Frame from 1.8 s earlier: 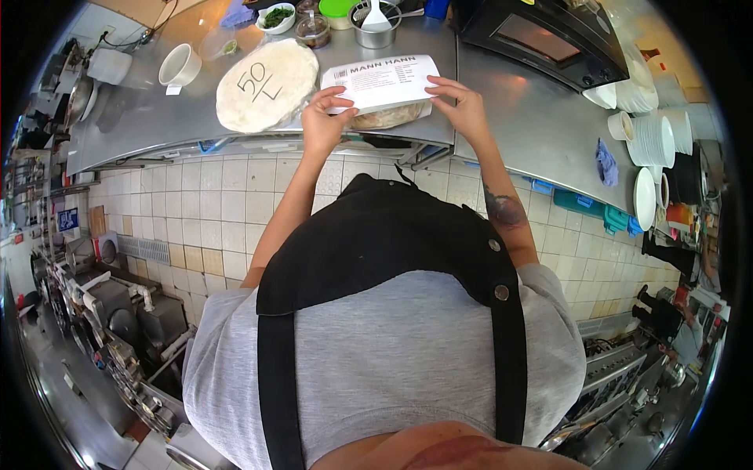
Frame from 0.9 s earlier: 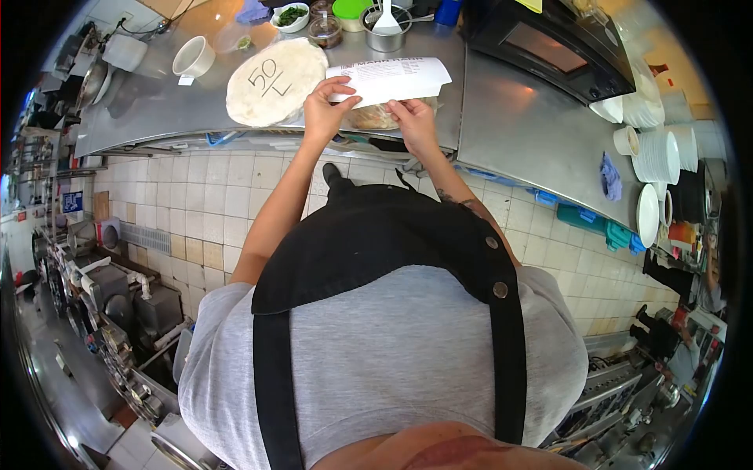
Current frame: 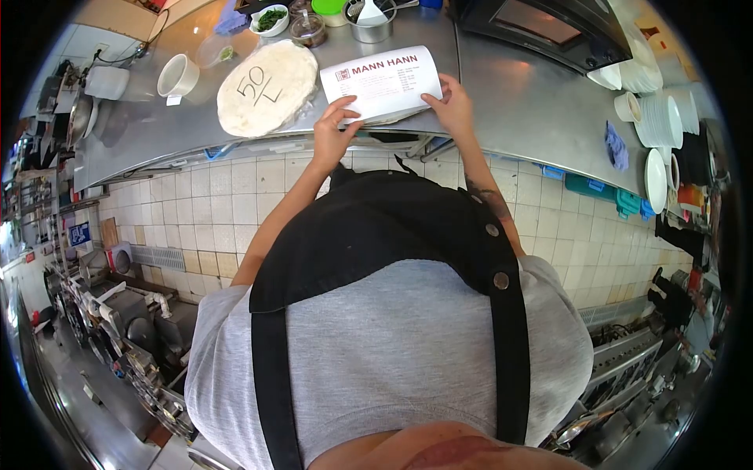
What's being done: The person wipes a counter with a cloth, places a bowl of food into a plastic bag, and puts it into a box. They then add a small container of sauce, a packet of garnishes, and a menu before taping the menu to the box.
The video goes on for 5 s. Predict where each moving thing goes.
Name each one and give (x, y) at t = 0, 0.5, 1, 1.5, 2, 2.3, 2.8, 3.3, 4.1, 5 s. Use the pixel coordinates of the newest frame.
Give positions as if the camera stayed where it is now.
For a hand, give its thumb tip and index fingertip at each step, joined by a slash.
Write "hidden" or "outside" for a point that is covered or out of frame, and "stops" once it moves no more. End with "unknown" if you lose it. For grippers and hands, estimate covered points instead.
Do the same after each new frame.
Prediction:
left hand: (361, 123)/(358, 118) (361, 122)/(358, 118) (361, 119)/(358, 116) (358, 123)/(355, 120) (359, 133)/(356, 123) (366, 123)/(365, 96) (368, 123)/(379, 98) (372, 123)/(385, 100) (368, 120)/(392, 101) (367, 118)/(391, 98)
right hand: (423, 98)/(442, 76) (398, 117)/(432, 76) (398, 115)/(431, 78) (399, 115)/(433, 79) (407, 117)/(432, 84) (414, 102)/(432, 79) (351, 69)/(359, 48) (349, 55)/(367, 61) (399, 45)/(404, 39) outside

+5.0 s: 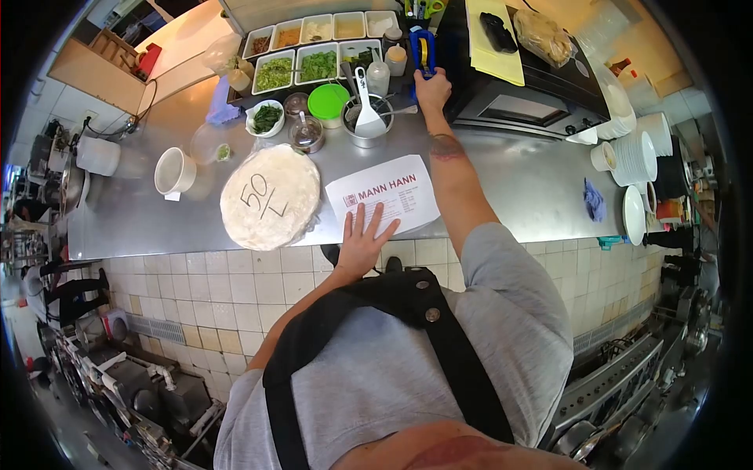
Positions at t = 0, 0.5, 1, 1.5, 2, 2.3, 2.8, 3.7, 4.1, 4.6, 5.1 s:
piece of clear tape: hidden hidden (431, 91) (430, 103) (428, 122) (416, 220) (397, 235) (395, 233) hidden hidden hidden
left hand: (376, 240)/(397, 221) (375, 240)/(397, 221) (376, 241)/(398, 222) (377, 241)/(398, 222) (378, 241)/(397, 223) (382, 240)/(389, 219) (383, 241)/(393, 219) (384, 240)/(396, 223) (394, 244)/(394, 216) (413, 198)/(424, 179) (413, 184)/(417, 175)
right hand: (416, 72)/(436, 71) (429, 73)/(439, 85) (431, 93)/(435, 97) (432, 103)/(434, 108) (432, 126)/(435, 126) (418, 219)/(415, 220) (397, 236)/(397, 239) (394, 235)/(402, 235) (416, 225)/(419, 226) (428, 174)/(425, 181) (422, 173)/(424, 174)

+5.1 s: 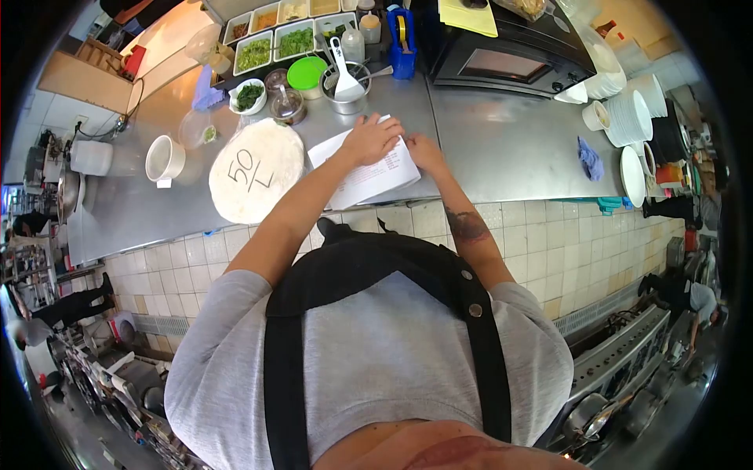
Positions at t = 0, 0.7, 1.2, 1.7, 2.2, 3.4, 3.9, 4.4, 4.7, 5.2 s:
piece of clear tape: hidden hidden (406, 67) (418, 60) (410, 145) (404, 140) hidden hidden hidden hidden
left hand: (394, 142)/(398, 134) (392, 140)/(398, 133) (392, 140)/(397, 134) (393, 140)/(398, 133) (393, 137)/(397, 133) (402, 149)/(398, 135) (364, 141)/(350, 134) (332, 152)/(322, 162) (347, 182)/(342, 195) (382, 199)/(376, 167)
right hand: (405, 134)/(408, 135) (406, 37)/(409, 45) (406, 62)/(407, 69) (418, 66)/(424, 66) (414, 146)/(420, 144) (404, 150)/(402, 146) (407, 146)/(402, 149) (396, 143)/(395, 147) (389, 114)/(385, 120) (398, 173)/(393, 167)

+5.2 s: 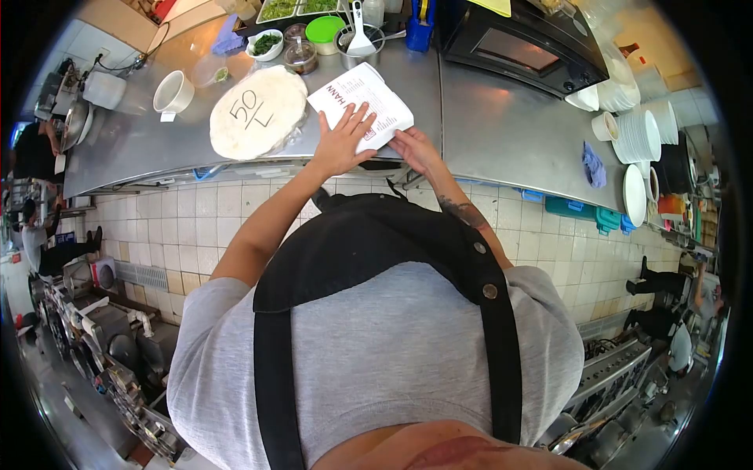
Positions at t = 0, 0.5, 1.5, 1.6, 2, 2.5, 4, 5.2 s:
piece of clear tape: hidden hidden hidden hidden (425, 25) (425, 36) (383, 136) hidden
left hand: (374, 148)/(373, 116) (365, 150)/(377, 127) (362, 146)/(380, 130) (362, 146)/(380, 130) (363, 148)/(381, 130) (364, 147)/(381, 130) (367, 143)/(381, 128) (341, 91)/(320, 75)
right hand: (396, 130)/(392, 125) (401, 124)/(394, 101) (422, 17)/(429, 22) (423, 16)/(430, 21) (423, 27)/(426, 33) (427, 36)/(431, 40) (384, 136)/(388, 137) (410, 119)/(415, 109)

